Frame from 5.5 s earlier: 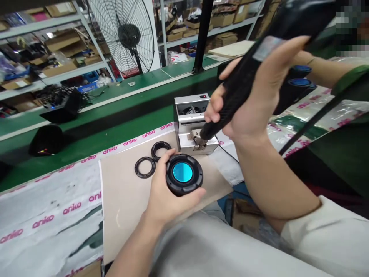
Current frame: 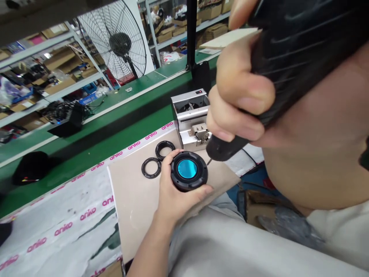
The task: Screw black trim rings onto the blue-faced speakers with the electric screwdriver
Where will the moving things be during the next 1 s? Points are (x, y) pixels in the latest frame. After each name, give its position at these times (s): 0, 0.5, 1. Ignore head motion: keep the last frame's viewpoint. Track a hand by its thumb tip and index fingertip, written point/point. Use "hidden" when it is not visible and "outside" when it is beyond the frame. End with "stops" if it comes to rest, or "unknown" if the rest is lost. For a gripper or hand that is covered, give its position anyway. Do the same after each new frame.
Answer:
black electric screwdriver: (291, 65) (229, 76) hidden
left hand: (215, 186)/(179, 151) (218, 186)/(181, 153) (221, 203)/(180, 153)

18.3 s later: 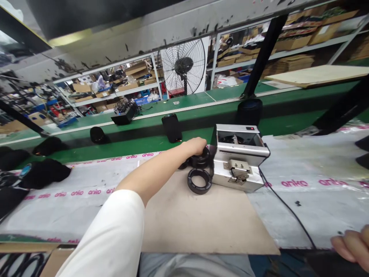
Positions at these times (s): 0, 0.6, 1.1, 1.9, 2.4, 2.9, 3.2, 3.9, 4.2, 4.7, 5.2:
black electric screwdriver: hidden hidden hidden (215, 181) (201, 181) (201, 184) (207, 204) (213, 204) (212, 202) (208, 175) (217, 182)
blue-faced black speaker: (172, 128) (169, 131) (149, 141) (151, 196) (157, 197) (155, 196) (173, 211) (182, 219) (181, 219) (168, 218) (177, 207)
left hand: (209, 155)/(206, 149) (169, 116)/(161, 112) (143, 141)/(144, 140) (156, 215)/(140, 174) (155, 223)/(145, 177) (161, 219)/(141, 181) (179, 242)/(145, 192) (184, 273)/(178, 188) (185, 266)/(178, 188) (173, 258)/(168, 190) (173, 253)/(168, 175)

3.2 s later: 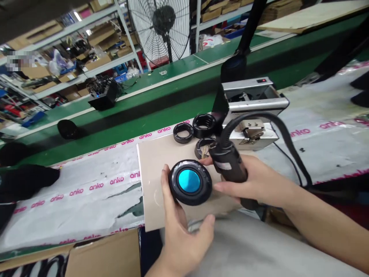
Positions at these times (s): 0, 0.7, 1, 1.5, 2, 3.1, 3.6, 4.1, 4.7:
black electric screwdriver: (231, 167) (238, 165) (237, 163) (222, 139) (239, 142) (231, 163) (230, 165) (230, 167) (227, 172)
blue-faced black speaker: (190, 182) (201, 188) (200, 188) (187, 190) (194, 178) (198, 175) stops
black trim ring: (204, 148) (204, 148) (204, 148) (206, 149) (209, 147) (204, 170) stops
left hand: (209, 209)/(160, 171) (224, 235)/(198, 158) (224, 229)/(199, 158) (210, 225)/(187, 163) (208, 221)/(182, 148) (215, 223)/(183, 151) (214, 224)/(184, 153) (216, 229)/(189, 157) (215, 228)/(189, 157)
right hand: (210, 184)/(201, 164) (214, 170)/(208, 164) (213, 170)/(205, 162) (210, 153)/(212, 140) (210, 163)/(209, 140) (207, 199)/(193, 157) unknown

